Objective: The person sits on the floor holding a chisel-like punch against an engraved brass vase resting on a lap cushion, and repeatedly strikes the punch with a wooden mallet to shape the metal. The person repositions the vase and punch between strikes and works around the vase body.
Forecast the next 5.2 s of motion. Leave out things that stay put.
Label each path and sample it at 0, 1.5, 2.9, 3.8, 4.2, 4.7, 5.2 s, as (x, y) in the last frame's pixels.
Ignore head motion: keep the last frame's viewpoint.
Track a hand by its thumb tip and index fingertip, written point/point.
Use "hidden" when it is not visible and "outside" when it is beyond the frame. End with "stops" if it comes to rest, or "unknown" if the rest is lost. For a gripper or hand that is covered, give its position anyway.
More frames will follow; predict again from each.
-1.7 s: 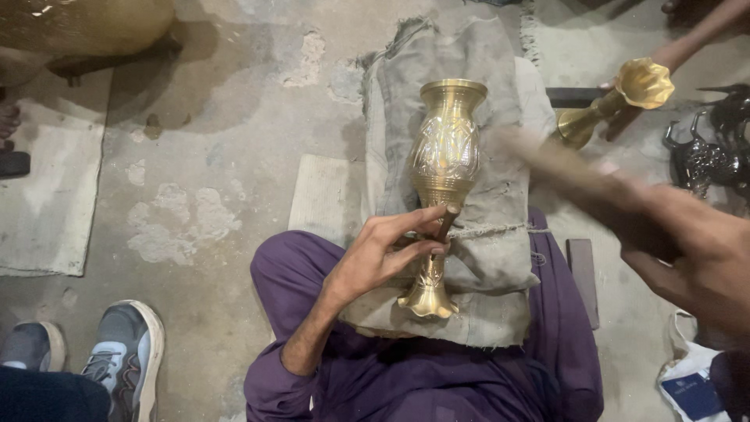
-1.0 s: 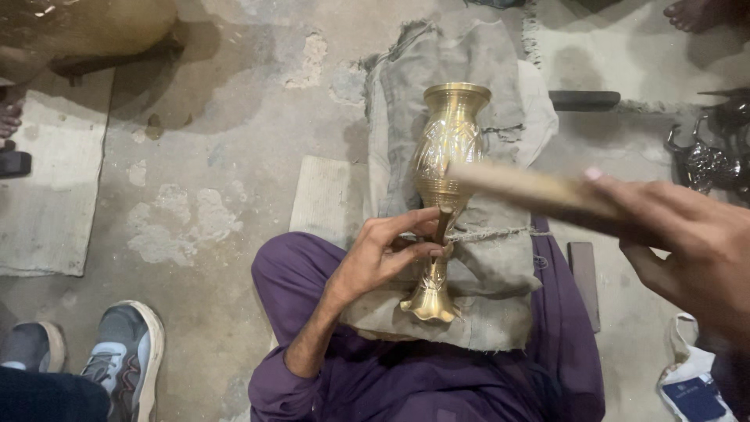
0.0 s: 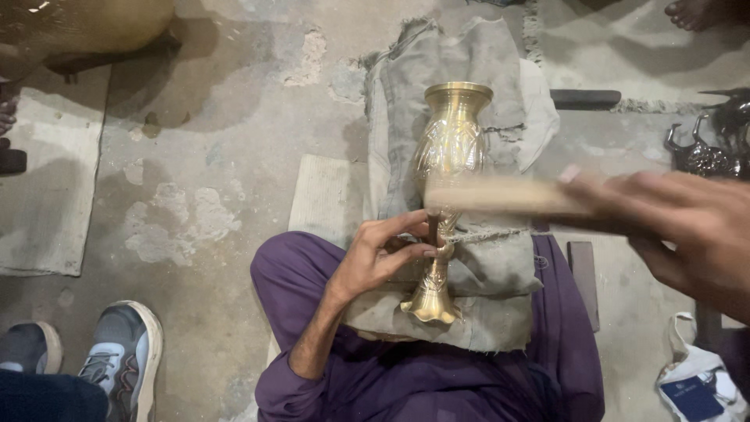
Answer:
wooden mallet stick: (551, 202) (541, 210) (524, 266) (545, 214) (524, 221) (554, 231) (564, 229)
metal chisel punch: (434, 230) (408, 223) (347, 246) (454, 225) stops
left hand: (427, 251)/(433, 212) (407, 238)/(406, 206) (346, 247)/(356, 234) (449, 251)/(456, 209) (453, 248)/(459, 204) stops
right hand: (623, 229)/(583, 168) (608, 229)/(566, 188) (497, 309)/(504, 268) (536, 276)/(561, 222) (533, 266)/(542, 216) (573, 267)/(564, 217) (582, 265)/(571, 214)

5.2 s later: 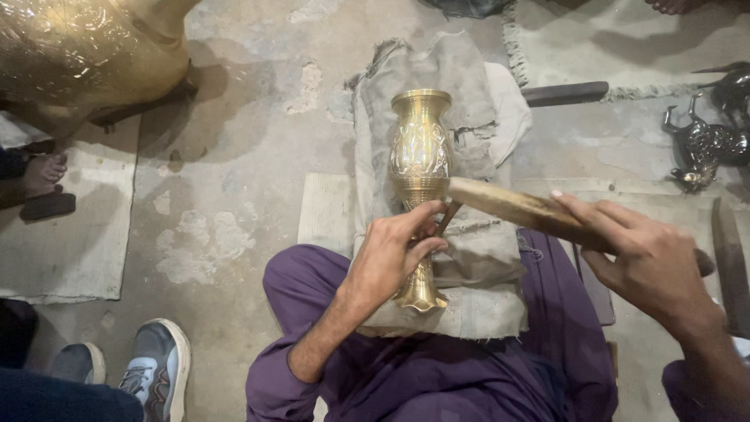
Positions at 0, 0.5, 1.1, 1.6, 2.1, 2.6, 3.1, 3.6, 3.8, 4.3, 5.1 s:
wooden mallet stick: (562, 220) (572, 198) (557, 218) (575, 189) (568, 178) (556, 191) (551, 197) (539, 198) (533, 201) (555, 183) (554, 171)
metal chisel punch: (446, 219) (450, 219) (445, 219) (446, 222) (442, 220) (440, 221) (437, 221) (432, 223) (431, 224) (427, 224) (420, 222)
left hand: (446, 245)/(444, 201) (443, 245)/(448, 204) (443, 248)/(441, 205) (440, 249)/(443, 206) (440, 247)/(438, 206) (437, 248)/(435, 206) (434, 248)/(433, 205) (432, 248)/(426, 206) (432, 251)/(424, 210) (429, 248)/(420, 210) (426, 249)/(414, 212)
right hand: (585, 254)/(566, 204) (581, 244)/(585, 180) (596, 254)/(575, 204) (596, 240)/(596, 169) (590, 231)/(593, 162) (607, 228)/(580, 167) (603, 227)/(569, 174) (600, 222)/(559, 182) (600, 222)/(555, 181) (592, 214)/(570, 180) (595, 205)/(549, 164)

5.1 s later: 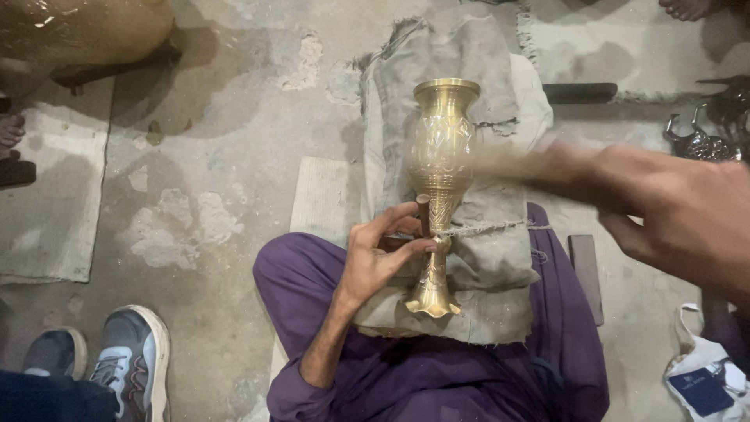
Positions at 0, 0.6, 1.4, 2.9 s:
wooden mallet stick: (568, 173) (532, 191) (524, 187) (420, 285)
metal chisel punch: (424, 217) (423, 224) (419, 223) (398, 328)
left hand: (428, 246)/(418, 207) (425, 246)/(419, 207) (420, 246)/(414, 203) (397, 314)/(395, 308)
right hand: (607, 212)/(564, 166) (606, 187)/(543, 164) (605, 184)/(542, 163) (467, 313)/(457, 278)

